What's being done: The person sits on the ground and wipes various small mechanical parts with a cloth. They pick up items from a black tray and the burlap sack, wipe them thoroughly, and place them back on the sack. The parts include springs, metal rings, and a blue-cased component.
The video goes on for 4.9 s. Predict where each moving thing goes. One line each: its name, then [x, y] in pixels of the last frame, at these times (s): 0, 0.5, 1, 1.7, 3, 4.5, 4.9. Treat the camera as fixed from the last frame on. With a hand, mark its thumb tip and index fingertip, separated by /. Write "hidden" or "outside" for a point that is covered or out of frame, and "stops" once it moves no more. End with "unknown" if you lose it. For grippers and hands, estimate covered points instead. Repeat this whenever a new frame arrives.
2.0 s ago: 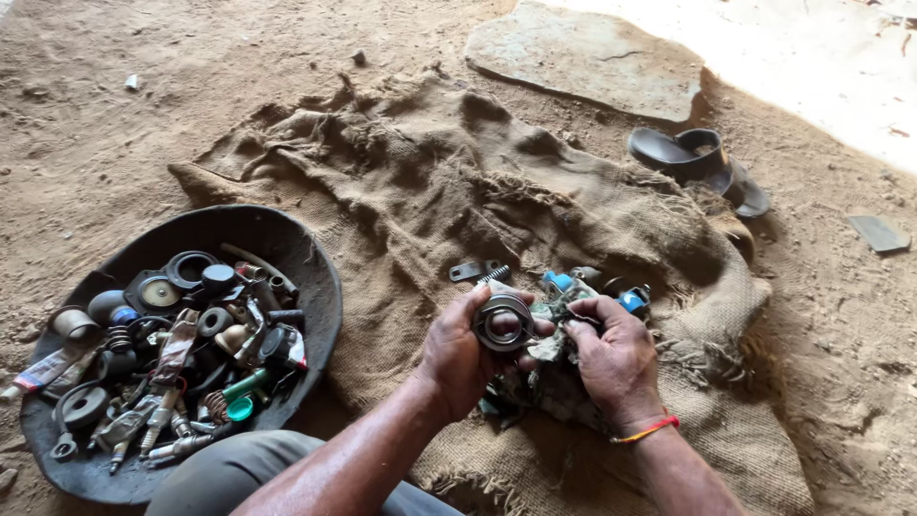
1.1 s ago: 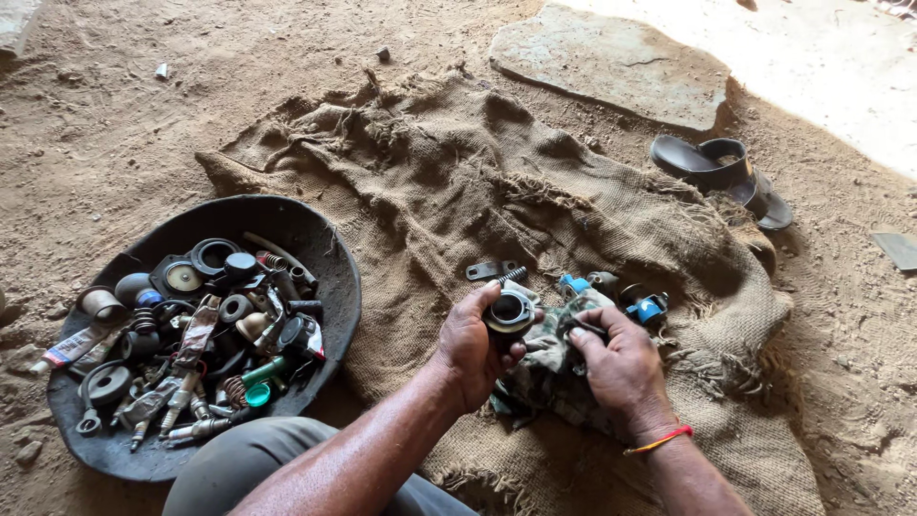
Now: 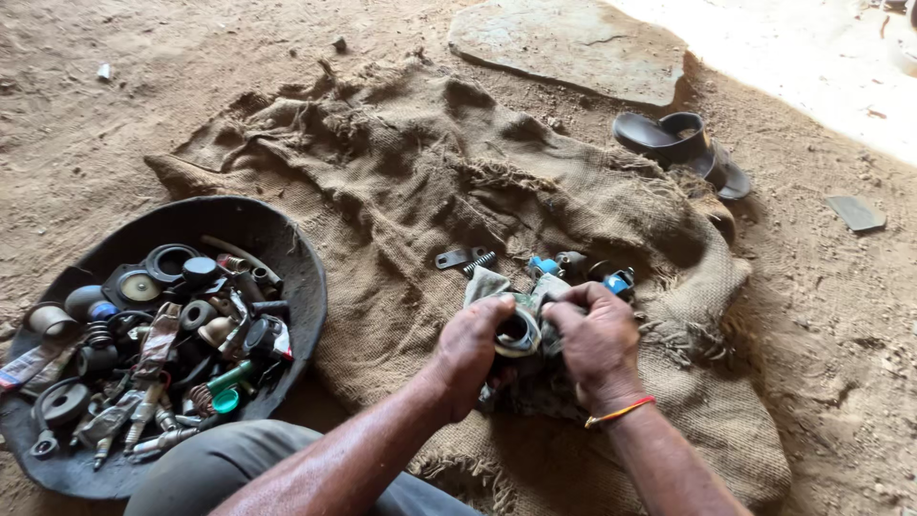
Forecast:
round metal bearing ring: [516, 334] [509, 324] [491, 316] hidden [488, 313] [472, 274] [477, 295]
dirty green cloth rag: [542, 365] [535, 364] [531, 354] [507, 346] [524, 358] [528, 318] [527, 333]
left hand: [502, 300]/[518, 318] [500, 294]/[513, 313] [484, 293]/[491, 300] [484, 294]/[501, 307] [473, 293]/[491, 285] [455, 254]/[465, 259] [453, 256]/[476, 284]
right hand: [549, 305]/[552, 302] [534, 321]/[532, 314] [570, 325]/[562, 316] [511, 318]/[510, 304] [537, 305]/[538, 289] [508, 362]/[504, 354] [570, 282]/[568, 284]

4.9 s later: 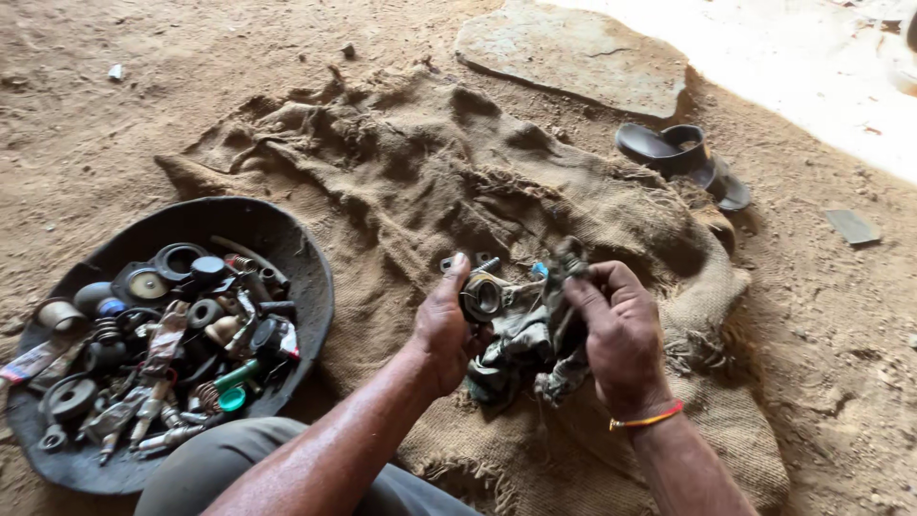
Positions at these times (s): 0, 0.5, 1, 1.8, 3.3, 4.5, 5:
round metal bearing ring: [483, 297] [490, 311] hidden hidden [323, 227] [630, 341] [558, 348]
dirty green cloth rag: [533, 334] [532, 330] [536, 305] [544, 300] [467, 309] [498, 274] [451, 296]
left hand: [460, 258]/[482, 286] [483, 270]/[506, 293] [466, 264]/[490, 290] [523, 290]/[538, 282] [307, 182]/[330, 202] [344, 176]/[346, 207] [528, 300]/[530, 310]
right hand: [575, 285]/[574, 287] [569, 299]/[573, 291] [481, 360]/[483, 317] [541, 338]/[516, 351] [537, 371]/[544, 365] [631, 293]/[591, 320] [563, 305]/[538, 318]

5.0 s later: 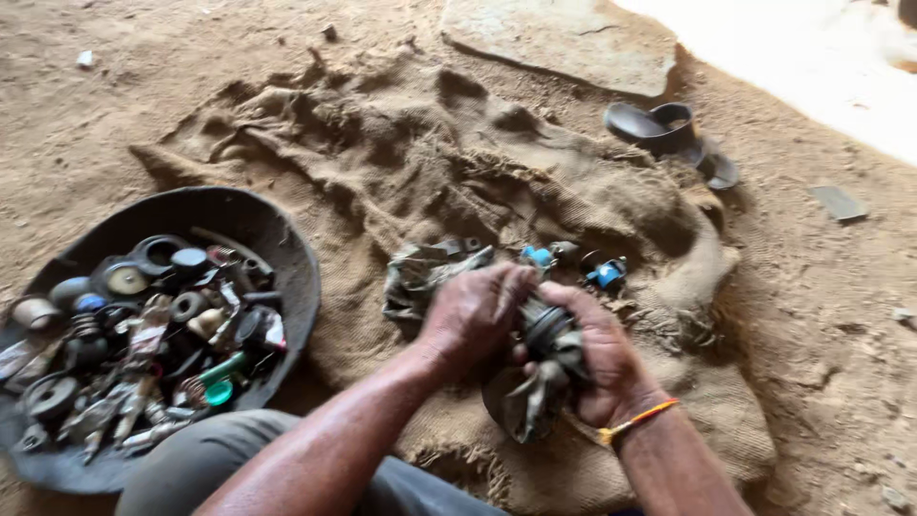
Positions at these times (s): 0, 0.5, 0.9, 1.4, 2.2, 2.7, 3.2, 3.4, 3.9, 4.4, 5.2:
round metal bearing ring: [546, 330] [629, 287] [526, 286] [471, 266] hidden hidden hidden hidden [546, 258] [536, 263] [549, 262]
dirty green cloth rag: [436, 280] [471, 286] [420, 281] [490, 334] [494, 308] [416, 276] [466, 319] [487, 311] [489, 328] [484, 326] [499, 320]
left hand: [516, 282]/[518, 293] [480, 232]/[449, 199] [499, 254]/[546, 276] [439, 228]/[488, 246] [498, 278]/[507, 301] [510, 238]/[518, 242] [473, 229]/[475, 243] [505, 261]/[487, 258] [514, 242]/[525, 240] [520, 276]/[520, 227] [529, 274]/[534, 213]
right hand: [551, 286]/[526, 300] [677, 243]/[615, 263] [523, 292]/[521, 260] [524, 324]/[533, 318] [503, 424]/[466, 359] [483, 337]/[476, 335] [506, 380]/[481, 314] [502, 376]/[496, 315] [524, 318]/[494, 304] [573, 316]/[513, 320] [508, 354]/[489, 332]

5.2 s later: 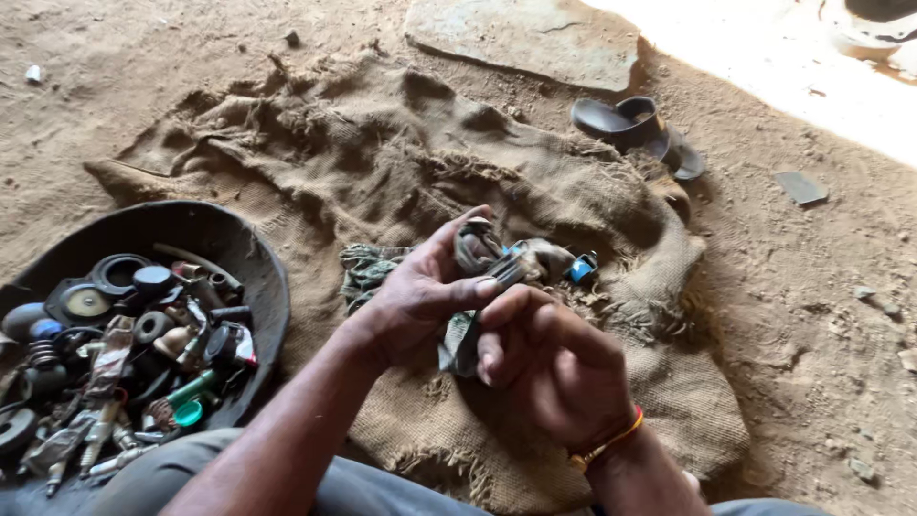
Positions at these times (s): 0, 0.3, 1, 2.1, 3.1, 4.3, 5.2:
round metal bearing ring: [507, 268] hidden hidden [510, 315] [437, 239] [580, 212] [581, 212]
dirty green cloth rag: [461, 330] [489, 269] [473, 300] [388, 292] [427, 376] [413, 298] [483, 341]
blue-cased component with spring: [582, 268] [582, 268] [582, 268] [582, 268] [582, 268] [582, 268] [552, 303]
left hand: [486, 282]/[491, 220] [492, 288]/[494, 245] [469, 260]/[444, 213] [506, 351]/[521, 253] [457, 266]/[403, 188] [460, 363]/[460, 359] [515, 290]/[523, 266]
right hand: [470, 363]/[451, 342] [446, 369]/[444, 339] [467, 336]/[466, 303] [521, 310]/[523, 296] [474, 315]/[483, 326] [577, 236]/[589, 215] [531, 325]/[521, 300]

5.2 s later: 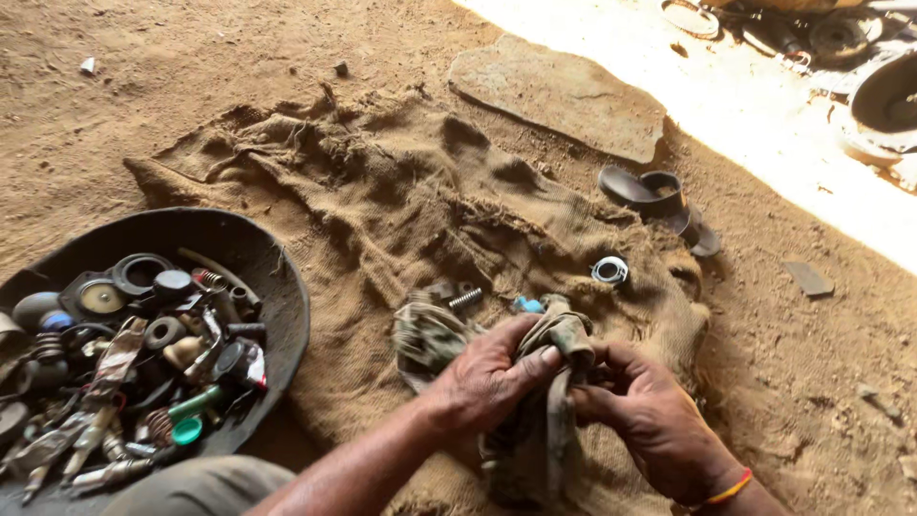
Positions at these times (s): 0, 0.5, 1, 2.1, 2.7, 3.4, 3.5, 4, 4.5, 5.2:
dirty green cloth rag: [523, 401] [506, 423] [525, 417] [496, 363] [448, 379] [454, 449] [457, 449] [454, 452] [461, 462] [441, 448]
blue-cased component with spring: [595, 373] [549, 368] [566, 359] [583, 343] [639, 325] [629, 336] [621, 342] [588, 497] stops
long thin metal bolt: hidden hidden hidden hidden hidden hidden hidden hidden [544, 388] [395, 324]
left hand: [566, 356]/[568, 330] [512, 320]/[531, 345] [525, 319]/[526, 339] [476, 265]/[506, 282] [512, 443]/[523, 422] [505, 358]/[485, 358] [497, 378]/[487, 362] [470, 387]/[470, 378] [500, 419]/[493, 418] [446, 411]/[444, 387]
right hand: [571, 391]/[560, 362] [546, 399]/[549, 329] [570, 366]/[542, 355] [587, 373]/[562, 357] [641, 349]/[634, 326] [632, 357]/[623, 334] [624, 367]/[609, 343] [583, 419]/[554, 379] [596, 353]/[599, 373] [573, 472]/[592, 435]

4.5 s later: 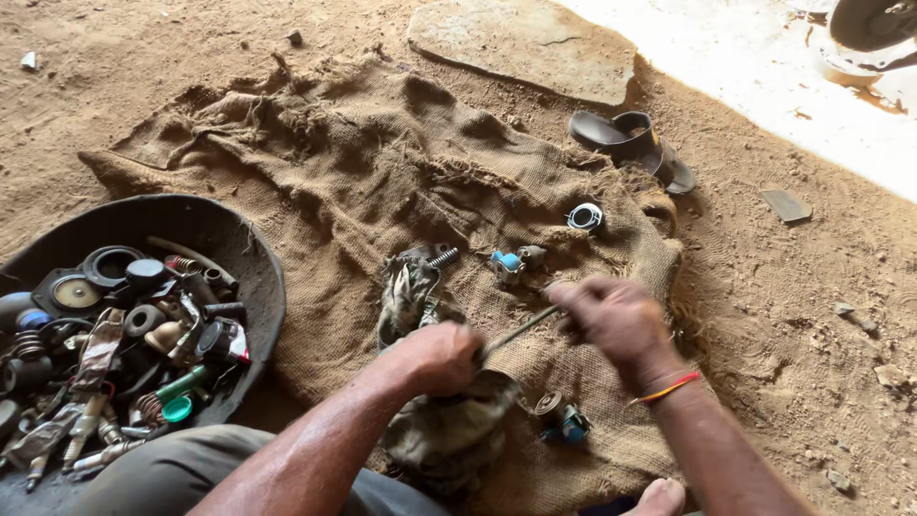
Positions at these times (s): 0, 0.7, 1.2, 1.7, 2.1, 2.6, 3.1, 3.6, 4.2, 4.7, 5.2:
dirty green cloth rag: [444, 409] [425, 398] [449, 416] [433, 438] [440, 445] [430, 422] [438, 423] [392, 436] [453, 407] [464, 380] [452, 385]
blue-cased component with spring: [566, 423] [566, 423] hidden hidden hidden hidden hidden hidden hidden [503, 316] [524, 299]
long thin metal bolt: [519, 331] [370, 286] [395, 379] hidden hidden hidden [401, 241] stops
left hand: [478, 365]/[472, 365] [427, 363]/[424, 341] [491, 458]/[502, 444] [405, 362]/[404, 362] [435, 383]/[435, 374] [419, 320]/[417, 309] [496, 309]/[473, 288] [455, 373]/[454, 342] [522, 336]/[523, 320] [471, 273]/[483, 274] [505, 287]/[503, 277]
right hand: [561, 288]/[566, 308] [550, 405]/[568, 370] [556, 421]/[550, 388] [468, 470]/[456, 426] [492, 452]/[472, 430] [505, 450]/[484, 429] [489, 403]/[463, 385] [544, 442]/[559, 378] [505, 359]/[511, 275] [486, 344]/[507, 279] [514, 323]/[513, 307]

